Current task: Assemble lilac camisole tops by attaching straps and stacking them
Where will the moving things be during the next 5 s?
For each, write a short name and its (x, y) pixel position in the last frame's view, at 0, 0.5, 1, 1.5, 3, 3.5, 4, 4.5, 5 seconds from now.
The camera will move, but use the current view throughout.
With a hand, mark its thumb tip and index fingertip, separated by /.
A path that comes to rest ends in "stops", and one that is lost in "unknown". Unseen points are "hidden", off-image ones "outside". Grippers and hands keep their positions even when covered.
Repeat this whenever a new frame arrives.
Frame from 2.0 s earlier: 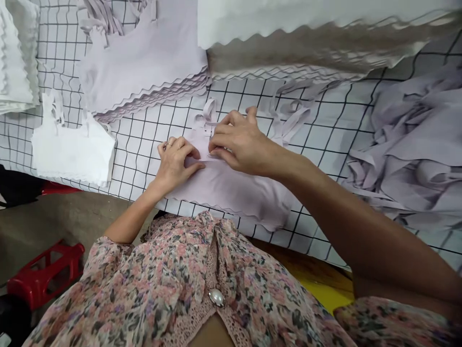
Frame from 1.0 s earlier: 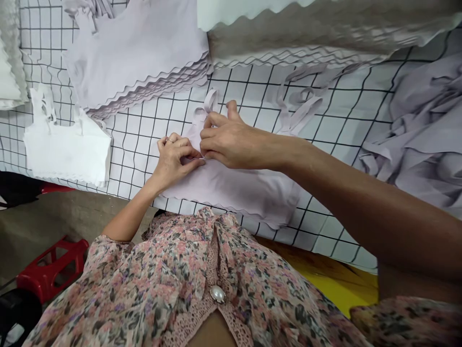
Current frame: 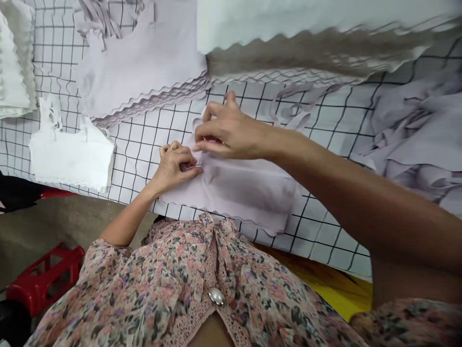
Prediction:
lilac camisole top: (231, 185) (226, 181) (223, 176) (220, 172) (244, 194) (243, 190) (249, 194) (254, 190) (235, 182)
left hand: (200, 170)/(190, 172) (193, 166)/(188, 159) (189, 185)/(180, 152) (257, 104)/(264, 108) (275, 154)/(276, 128) (281, 158)/(260, 150) (306, 160)/(273, 157) (309, 154)/(272, 155) (245, 170)/(237, 163)
right hand: (191, 144)/(197, 149) (194, 97)/(186, 100) (238, 203)/(259, 171) (271, 167)/(260, 157) (282, 132)/(267, 143) (290, 141)/(277, 141) (283, 158)/(267, 147) (286, 153)/(277, 154) (268, 157)/(264, 161)

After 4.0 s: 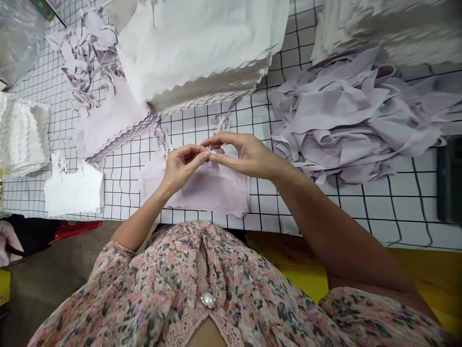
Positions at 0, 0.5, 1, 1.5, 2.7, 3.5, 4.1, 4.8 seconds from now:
left hand: (214, 153)/(207, 157) (214, 150)/(207, 156) (209, 173)/(201, 169) (211, 171)/(204, 175) (211, 173)/(204, 176) (208, 175)/(203, 175) (186, 196)/(177, 170) (167, 176)/(163, 157)
right hand: (207, 156)/(202, 152) (206, 152)/(210, 155) (213, 158)/(216, 162) (205, 166)/(212, 172) (208, 163)/(212, 172) (200, 117)/(221, 126) (186, 204)/(185, 176) (306, 119)/(316, 90)

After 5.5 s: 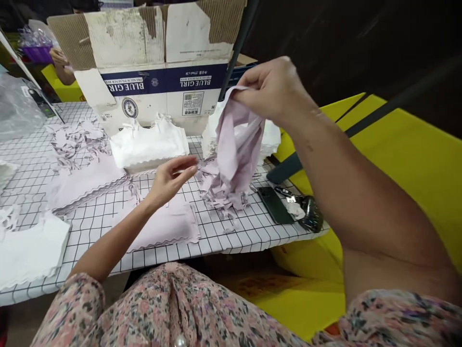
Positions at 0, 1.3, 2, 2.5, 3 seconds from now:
lilac camisole top: (237, 140) (166, 188) (168, 163) (171, 161) (172, 144)
left hand: (199, 170)/(200, 160) (161, 146)/(163, 156) (140, 129)/(149, 134) (186, 139)/(178, 144) (155, 105)/(152, 117)
right hand: (229, 97)/(235, 100) (180, 157)/(171, 171) (178, 148)/(182, 152) (169, 154)/(165, 142) (182, 124)/(184, 118)

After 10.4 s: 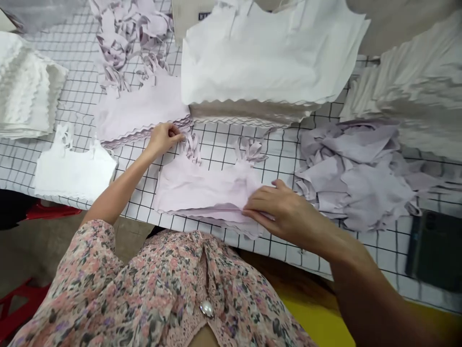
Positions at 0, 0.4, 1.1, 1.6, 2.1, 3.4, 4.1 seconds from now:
lilac camisole top: (208, 187) (214, 192) (212, 195) (212, 197) (209, 204) (212, 201) (216, 202)
left hand: (183, 138)/(178, 138) (183, 141)/(177, 138) (182, 146)/(183, 146) (181, 148)/(182, 148) (190, 143)/(199, 152) (197, 170)/(194, 170) (200, 171)/(196, 176)
right hand: (242, 209)/(247, 216) (260, 217)/(257, 221) (190, 138)/(185, 140) (213, 110)/(206, 110) (196, 165)/(177, 165) (196, 157)/(203, 162) (200, 168)/(200, 173)

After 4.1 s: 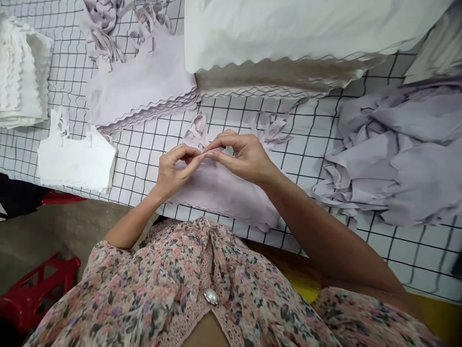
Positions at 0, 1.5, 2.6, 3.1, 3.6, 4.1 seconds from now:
lilac camisole top: (222, 191) (226, 189) (223, 186) (218, 180) stops
left hand: (205, 157)/(201, 162) (205, 171)/(200, 172) (200, 169)/(193, 167) (202, 192)/(196, 161) (237, 111)/(237, 113) (264, 117)/(251, 111)
right hand: (205, 154)/(205, 158) (207, 160)/(213, 169) (178, 119)/(193, 120) (223, 207)/(239, 175) (264, 155)/(255, 149) (263, 97)/(250, 104)

